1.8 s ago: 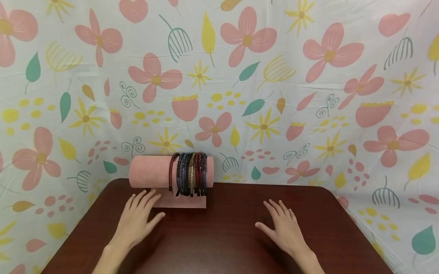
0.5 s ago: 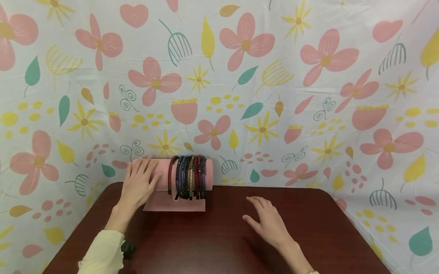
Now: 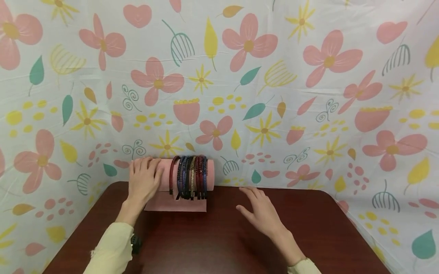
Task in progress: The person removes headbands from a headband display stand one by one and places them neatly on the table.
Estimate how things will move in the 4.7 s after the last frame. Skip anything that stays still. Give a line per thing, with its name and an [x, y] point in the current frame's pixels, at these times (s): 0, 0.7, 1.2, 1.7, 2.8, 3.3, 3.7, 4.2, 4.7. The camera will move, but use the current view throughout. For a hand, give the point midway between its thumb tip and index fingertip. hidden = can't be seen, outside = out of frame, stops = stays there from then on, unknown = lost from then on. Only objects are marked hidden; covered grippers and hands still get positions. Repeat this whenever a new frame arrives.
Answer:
blue beaded headband: [205, 176] [205, 176] [205, 176] [205, 176] [204, 174] [206, 173] [210, 174] [213, 174] [217, 176]
right hand: [245, 198] [234, 185] [220, 177] [212, 170] [209, 170] [209, 171] [212, 171] [216, 171] [220, 173]

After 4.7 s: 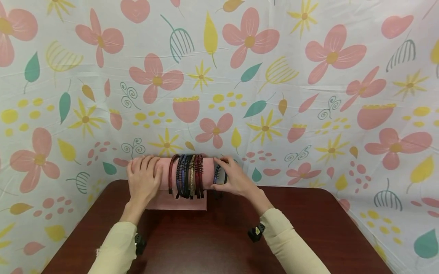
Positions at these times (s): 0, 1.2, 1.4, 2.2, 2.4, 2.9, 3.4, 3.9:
blue beaded headband: [217, 175] [221, 191] [220, 193] [215, 201] [214, 204] [217, 208] [225, 210] [225, 210]
right hand: [220, 172] [224, 186] [223, 187] [219, 197] [217, 201] [217, 206] [222, 194] [228, 181]

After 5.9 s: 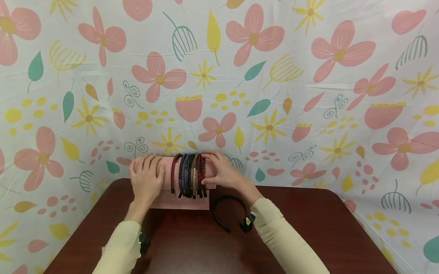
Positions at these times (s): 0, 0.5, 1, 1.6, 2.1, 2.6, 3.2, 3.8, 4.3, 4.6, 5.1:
dark red beaded headband: [204, 171] [204, 171] [208, 171] [218, 170] [227, 172] [234, 177] [243, 190] [250, 198] [251, 202] [253, 204] [258, 209]
right hand: [209, 168] [207, 169] [211, 168] [221, 166] [232, 169] [239, 176] [248, 187] [256, 195] [256, 200] stops

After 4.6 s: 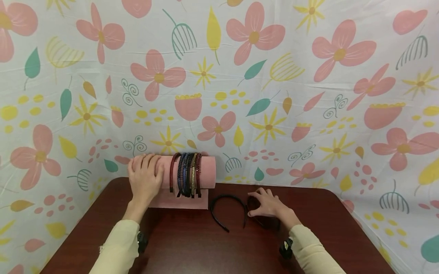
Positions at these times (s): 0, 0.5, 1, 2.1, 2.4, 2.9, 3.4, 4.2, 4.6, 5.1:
dark red beaded headband: [252, 204] [257, 208] [264, 211] stops
red beaded headband: [198, 172] [198, 172] [198, 172] [198, 172] [198, 172] [198, 172] [198, 171] [199, 171] [204, 172] [213, 172]
right hand: [255, 203] [255, 201] [253, 190] [230, 171] [222, 168] [209, 166] [204, 168] [204, 169] [209, 169] [218, 169]

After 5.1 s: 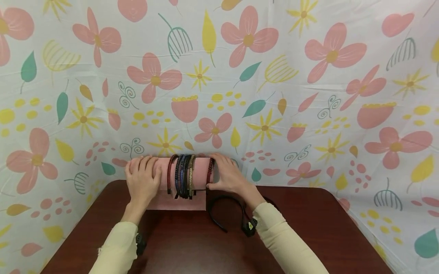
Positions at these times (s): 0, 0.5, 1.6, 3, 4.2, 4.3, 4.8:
red beaded headband: [210, 173] [218, 173] [245, 179] [279, 202] [288, 208] [288, 209] [298, 215]
right hand: [216, 169] [225, 171] [251, 177] [283, 200] [289, 206] [289, 206] [283, 196]

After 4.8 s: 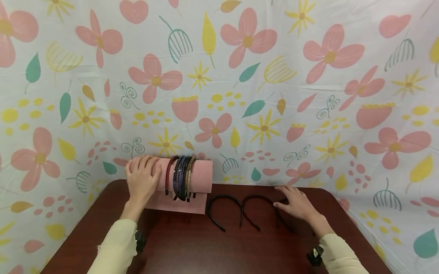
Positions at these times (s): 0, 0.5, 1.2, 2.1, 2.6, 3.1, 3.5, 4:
gold beaded headband: [189, 177] [189, 177] [189, 177] [189, 177] [189, 175] [195, 174] [210, 170] [227, 167]
right hand: [282, 195] [264, 183] [229, 171] [200, 166] [196, 166] [200, 168] [213, 164] [232, 165]

